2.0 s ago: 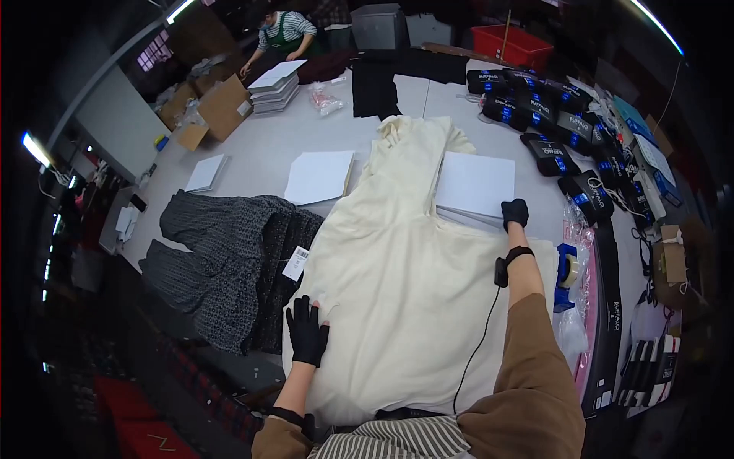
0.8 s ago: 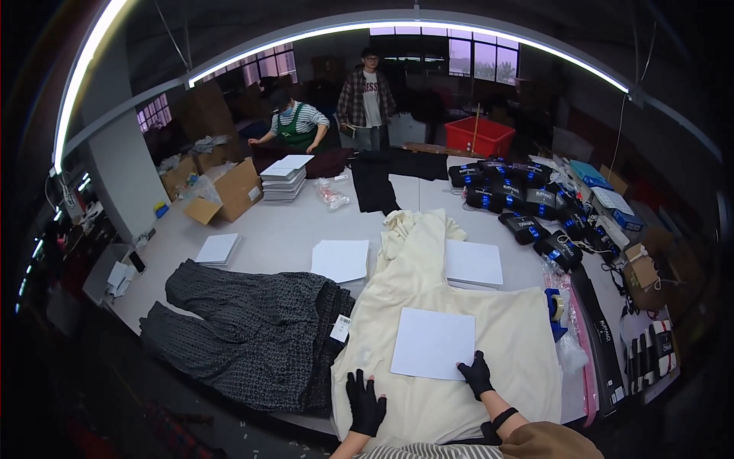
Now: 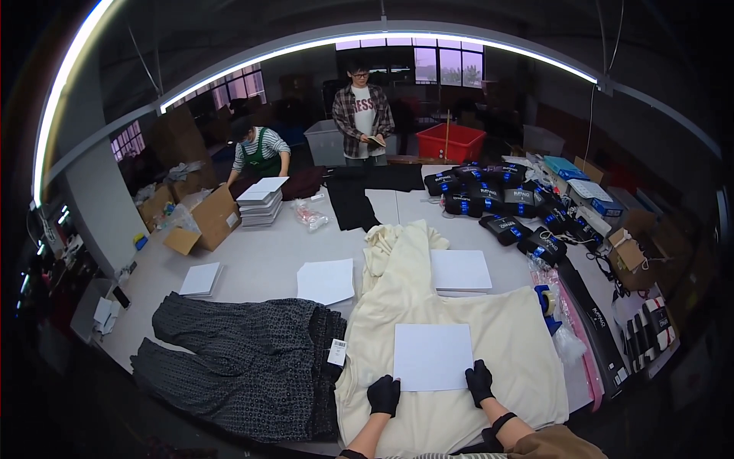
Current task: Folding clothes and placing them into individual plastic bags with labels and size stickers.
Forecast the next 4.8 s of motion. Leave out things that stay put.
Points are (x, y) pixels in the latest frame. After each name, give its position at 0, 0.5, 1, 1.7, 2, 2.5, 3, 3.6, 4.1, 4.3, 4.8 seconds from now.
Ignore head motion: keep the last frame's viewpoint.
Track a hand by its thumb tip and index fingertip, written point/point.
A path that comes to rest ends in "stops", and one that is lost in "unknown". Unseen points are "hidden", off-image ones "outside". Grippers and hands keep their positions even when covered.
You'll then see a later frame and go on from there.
cream long-sleeved shirt: (447, 316) (447, 316) (447, 316) (419, 382) (423, 389) (453, 359) (453, 359) (453, 359) (434, 337) (440, 345) (469, 351)
white cardboard insert: (434, 357) (432, 357) (432, 357) (469, 347) (466, 352) (463, 353) (397, 378) (394, 380) (400, 385) stops
left hand: (400, 379)/(391, 385) (394, 379)/(390, 384) (394, 379)/(390, 384) (383, 390)/(380, 390) (379, 385)/(377, 385) outside (405, 387)/(395, 371) (391, 392)/(383, 388) (360, 405)/(355, 403) (364, 411)/(362, 407) (357, 393)/(358, 380)
right hand: (469, 371)/(474, 367) (470, 365)/(473, 367) (467, 362)/(471, 367) (503, 356)/(504, 365) (499, 360)/(499, 369) (498, 357)/(490, 359) (430, 385)/(427, 391) (382, 369)/(380, 362) (358, 347)/(358, 341) (363, 353)/(358, 341) (371, 410)/(357, 399)

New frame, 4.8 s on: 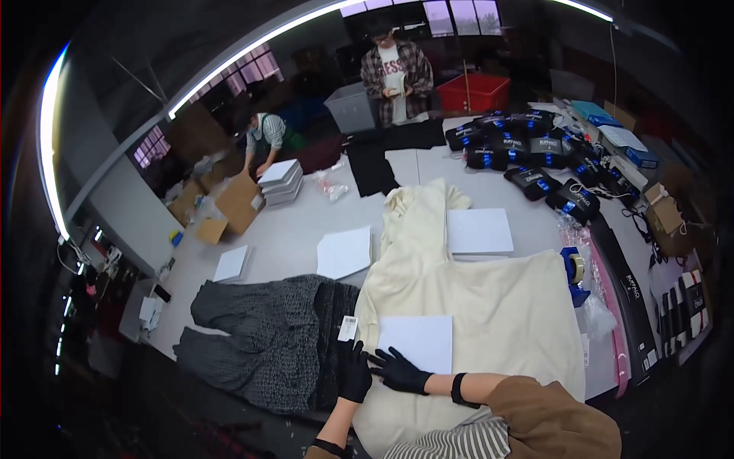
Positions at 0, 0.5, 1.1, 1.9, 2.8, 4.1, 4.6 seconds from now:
cream long-sleeved shirt: (464, 333) (459, 320) (459, 320) (429, 336) (509, 324) (452, 344) (414, 378)
white cardboard insert: (416, 345) (416, 354) (430, 358) (405, 389) stops
left hand: (367, 362)/(369, 349) (380, 341)/(376, 322) (399, 338)/(387, 318) (391, 336)/(381, 322) (364, 354)/(363, 342) (350, 374)/(355, 371) (384, 377)/(379, 377)
right hand: (382, 379)/(369, 368) (446, 341)/(452, 330) (388, 289)/(386, 280) (433, 421)/(434, 417) (574, 330)/(571, 334) (543, 294)/(549, 293) (374, 369)/(364, 372)

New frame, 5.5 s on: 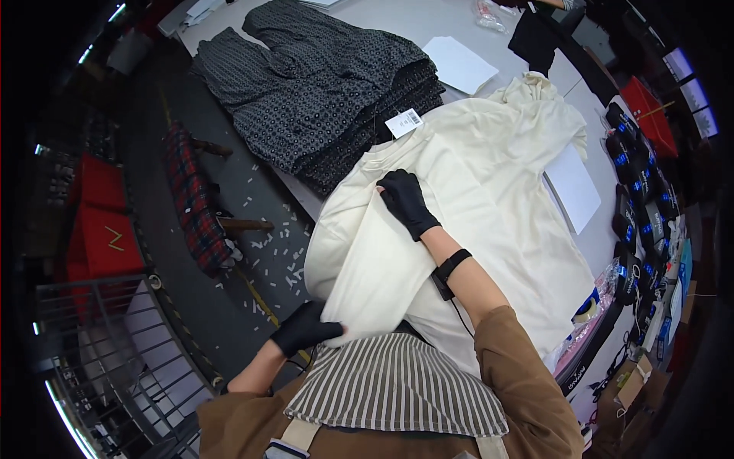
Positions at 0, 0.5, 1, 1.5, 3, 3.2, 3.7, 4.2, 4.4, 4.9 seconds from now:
cream long-sleeved shirt: (442, 212) (437, 225) (437, 235) (480, 259) (473, 254) (465, 250) (482, 261) (493, 275) (503, 280) (479, 268)
left hand: (343, 328)/(341, 319) (310, 239)/(308, 233) (334, 254)/(332, 246) (366, 225)/(367, 208) (432, 176)/(431, 183) (428, 176)/(430, 183) (427, 179)/(427, 179) (401, 191)/(397, 177) (474, 316)/(498, 303) (486, 314)/(488, 315)
right hand: (380, 192)/(379, 189) (377, 189)/(377, 187) (367, 196)/(370, 191) (420, 206)/(426, 191) (459, 266)/(443, 252) (479, 285)/(464, 264) (536, 330)/(537, 316) (558, 341)/(557, 332) (570, 328)/(569, 323) (542, 275)/(534, 273)

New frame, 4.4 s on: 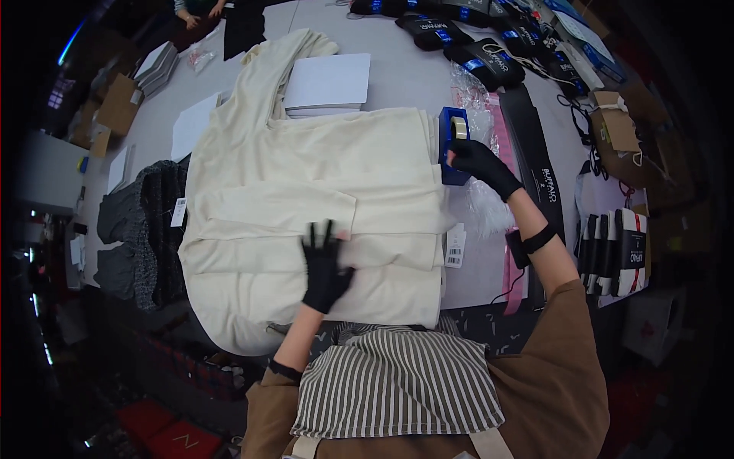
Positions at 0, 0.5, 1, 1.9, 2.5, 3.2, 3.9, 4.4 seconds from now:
cream long-sleeved shirt: (310, 220) (290, 234) (261, 240) (217, 235) (212, 234) (269, 242) (273, 240) (265, 236)
left hand: (337, 264)/(334, 237) (343, 252)/(355, 248) (356, 252)/(349, 231) (207, 242)/(206, 236) (201, 245)/(202, 244) (310, 244)/(307, 243) (318, 254)/(314, 251) (336, 262)/(333, 239)
right hand: (440, 167)/(439, 164) (345, 173)/(345, 177) (365, 213)/(337, 200) (205, 194)/(214, 179) (206, 190)/(214, 176) (337, 197)/(310, 189) (315, 207)/(286, 206) (350, 202)/(326, 198)

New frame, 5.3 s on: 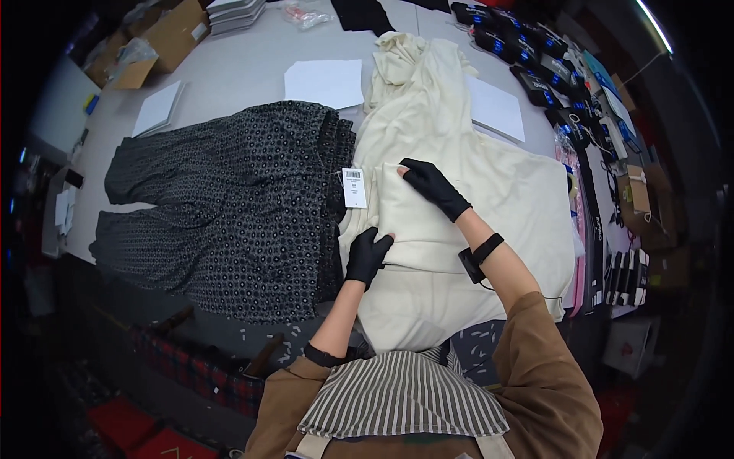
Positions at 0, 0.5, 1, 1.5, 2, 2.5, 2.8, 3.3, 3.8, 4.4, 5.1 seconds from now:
dark patterned trousers: (235, 207) (235, 207) (235, 207) (247, 215) (249, 216) (210, 202) (191, 207) (169, 207) (147, 212) (148, 206) (142, 210)
left hand: (387, 235)/(383, 239) (378, 234)/(370, 236) (370, 288)/(368, 270) (305, 147)/(324, 146) (332, 148)/(339, 145) (195, 200)/(197, 196) (190, 209)/(186, 209) (174, 202)/(171, 199) (145, 227)/(150, 222) (140, 180)/(139, 168) (117, 220)/(121, 218)
right hand: (398, 174)/(400, 167) (422, 212)/(429, 190) (543, 324)/(540, 321) (304, 236)/(331, 216) (305, 271)/(327, 266) (291, 202)/(298, 183) (293, 202)/(300, 185) (222, 218)/(226, 201) (219, 180)/(221, 179) (226, 183)/(231, 181) (241, 175)/(242, 171)

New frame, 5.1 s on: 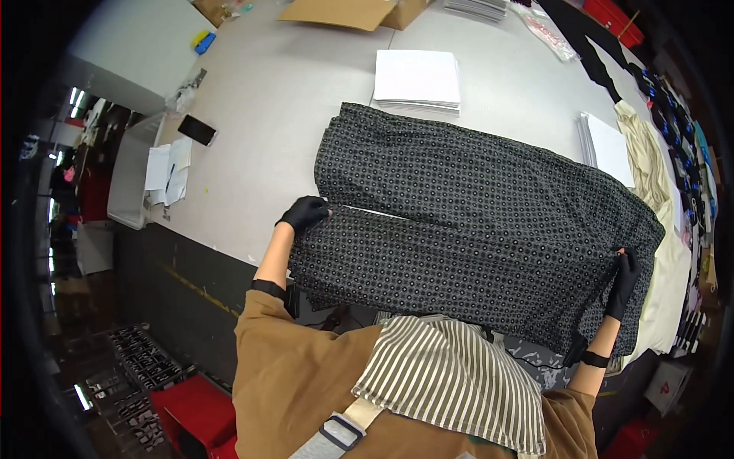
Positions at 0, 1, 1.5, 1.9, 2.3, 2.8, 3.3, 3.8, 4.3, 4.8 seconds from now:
dark patterned trousers: (470, 235) (473, 229) (474, 231) (468, 224) (454, 213) (452, 215) (467, 227) (474, 225) (501, 224) (524, 246)
white cardboard insert: (417, 77) (417, 77) (417, 77) (417, 77) (418, 76) (409, 77) (380, 201) (377, 203) hidden hidden
left hand: (338, 216)/(333, 211) (335, 200)/(323, 197) (320, 193)/(318, 196) (321, 200)/(319, 200) (322, 204)/(321, 205) (325, 202)/(325, 208) (339, 197)/(333, 199) (336, 207)/(337, 201) (512, 239)/(508, 236) (505, 290)/(501, 284)
right hand: (623, 254)/(620, 249) (617, 256)/(615, 250) (585, 248)/(588, 244) (529, 149)/(534, 144) (449, 97)/(459, 97) (456, 93)/(459, 95) (411, 241)/(415, 225) (403, 238)/(409, 218) (549, 251)/(542, 245) (508, 220)/(500, 221)

